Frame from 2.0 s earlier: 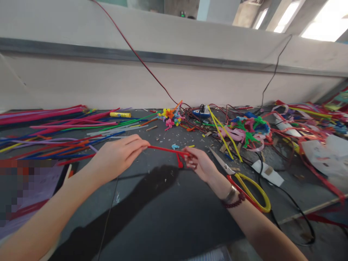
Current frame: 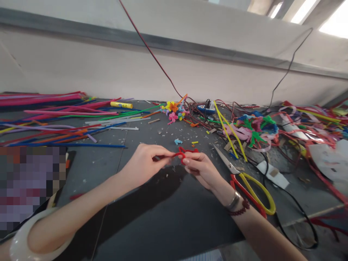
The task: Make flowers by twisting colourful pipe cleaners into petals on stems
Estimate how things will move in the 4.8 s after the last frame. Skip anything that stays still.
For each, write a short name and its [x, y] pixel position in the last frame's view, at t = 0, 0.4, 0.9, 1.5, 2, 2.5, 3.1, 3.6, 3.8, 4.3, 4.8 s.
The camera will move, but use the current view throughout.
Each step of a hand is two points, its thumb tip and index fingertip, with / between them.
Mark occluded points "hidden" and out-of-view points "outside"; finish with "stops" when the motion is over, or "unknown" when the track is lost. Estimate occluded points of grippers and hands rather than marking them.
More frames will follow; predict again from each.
long red pipe cleaner: [128, 174] [113, 212] [123, 206] [126, 200] [127, 195] [130, 203] [175, 168] [165, 164] [164, 167] [126, 158] [111, 165]
left hand: [173, 158]/[176, 158] [178, 163]/[179, 167] [177, 165]/[175, 170] [174, 167]/[175, 172] [176, 171]/[174, 179] [177, 184]/[175, 193] [175, 172]/[174, 176] [173, 165]/[176, 165] [175, 167]/[176, 168] [170, 164]/[173, 167] [171, 167]/[172, 164]
right hand: [183, 161]/[180, 161] [181, 164]/[173, 161] [177, 167]/[175, 167] [175, 168]/[173, 165] [178, 166]/[172, 163] [179, 182]/[174, 177] [174, 166]/[176, 168] [177, 160]/[176, 162] [177, 161]/[175, 166] [177, 166]/[175, 173] [176, 168]/[174, 176]

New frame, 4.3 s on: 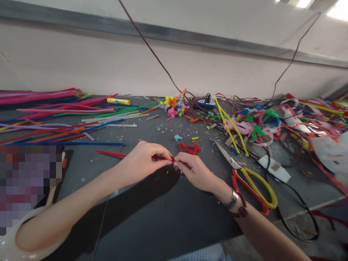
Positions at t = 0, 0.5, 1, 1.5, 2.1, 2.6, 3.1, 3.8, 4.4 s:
long red pipe cleaner: [124, 157] [108, 163] [104, 165] [154, 204] [174, 211] [197, 211] [203, 211] [208, 202] [206, 199]
left hand: [170, 161]/[173, 165] [171, 165]/[172, 161] [172, 165]/[170, 161] [173, 169]/[176, 160] [176, 166]/[175, 165] [174, 163]/[172, 164] [174, 165]/[175, 163] [175, 164]/[176, 166] [169, 158]/[176, 149]
right hand: [177, 163]/[175, 170] [176, 165]/[174, 173] [177, 166]/[171, 161] [182, 162]/[174, 161] [173, 167]/[171, 172] [174, 169]/[170, 167] [173, 169]/[171, 171] [176, 167]/[176, 172] [175, 166]/[173, 168]

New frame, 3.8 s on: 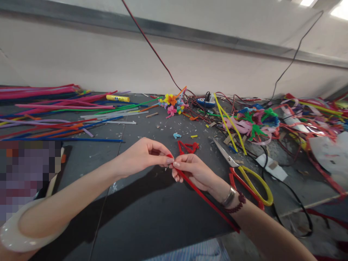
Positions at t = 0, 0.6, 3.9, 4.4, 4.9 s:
long red pipe cleaner: [204, 198] [203, 194] [123, 213] [166, 150] [121, 164]
scissors with red and yellow handles: [237, 170] [237, 170] [206, 194] [221, 187] [253, 167]
left hand: [173, 161]/[173, 162] [167, 154]/[174, 146] [170, 163]/[170, 172] [163, 157]/[165, 158] [179, 151]/[179, 151]
right hand: [174, 163]/[173, 168] [173, 162]/[171, 165] [222, 221]/[202, 210] [212, 194]/[219, 207] [242, 164]/[243, 163]

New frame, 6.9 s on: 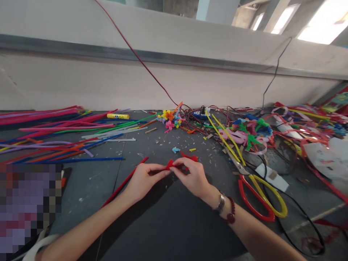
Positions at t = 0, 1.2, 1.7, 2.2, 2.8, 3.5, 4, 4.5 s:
short red pipe cleaner petal: [190, 157] [177, 162] [176, 166] hidden hidden hidden hidden hidden
short red pipe cleaner petal: hidden hidden hidden hidden [192, 165] [183, 162] [172, 170] [172, 168]
right hand: [173, 170]/[172, 168] [182, 164]/[180, 164] [178, 165]/[176, 162] [174, 165]/[173, 165] [196, 160]/[192, 152] [192, 161]/[189, 161] [180, 167]/[174, 169] [177, 168]/[170, 165]

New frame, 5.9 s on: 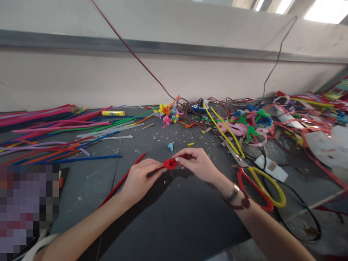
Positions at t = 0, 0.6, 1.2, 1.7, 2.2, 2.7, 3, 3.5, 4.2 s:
red pipe cleaner petal cluster: [170, 164] [171, 167] [167, 158] [167, 159] [165, 163] [164, 161] [165, 160] [165, 161] [164, 164]
left hand: [165, 170]/[168, 169] [166, 172]/[168, 170] [164, 167]/[166, 165] [164, 168]/[168, 165] [163, 169]/[162, 169] [165, 169]/[166, 168] [164, 168]/[165, 168] [161, 168]/[165, 164] [159, 165]/[161, 161]
right hand: [177, 159]/[173, 159] [175, 164]/[174, 165] [171, 166]/[167, 156] [168, 165]/[166, 165] [167, 169]/[168, 169] [167, 168]/[165, 167] [165, 168]/[162, 168] [167, 168]/[165, 167] [167, 172]/[165, 170]

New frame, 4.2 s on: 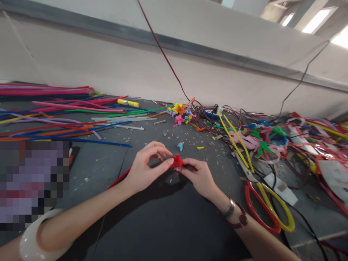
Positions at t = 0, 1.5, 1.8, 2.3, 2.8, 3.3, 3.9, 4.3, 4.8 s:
red pipe cleaner petal cluster: [177, 162] [179, 160] [181, 161] [181, 163] [178, 169] [177, 167] [173, 173] [173, 166] [172, 167]
left hand: [173, 161]/[175, 157] [174, 164]/[177, 160] [175, 166]/[179, 162] [175, 167]/[180, 163] [177, 166]/[179, 164] [176, 162]/[183, 159] [176, 167]/[176, 173] [169, 161]/[176, 159] [172, 160]/[176, 163]
right hand: [177, 170]/[175, 168] [178, 169]/[178, 166] [178, 170]/[178, 167] [177, 171]/[175, 170] [177, 172]/[173, 172] [177, 172]/[173, 172] [176, 174]/[169, 175] [176, 172]/[171, 169] [176, 173]/[169, 169]

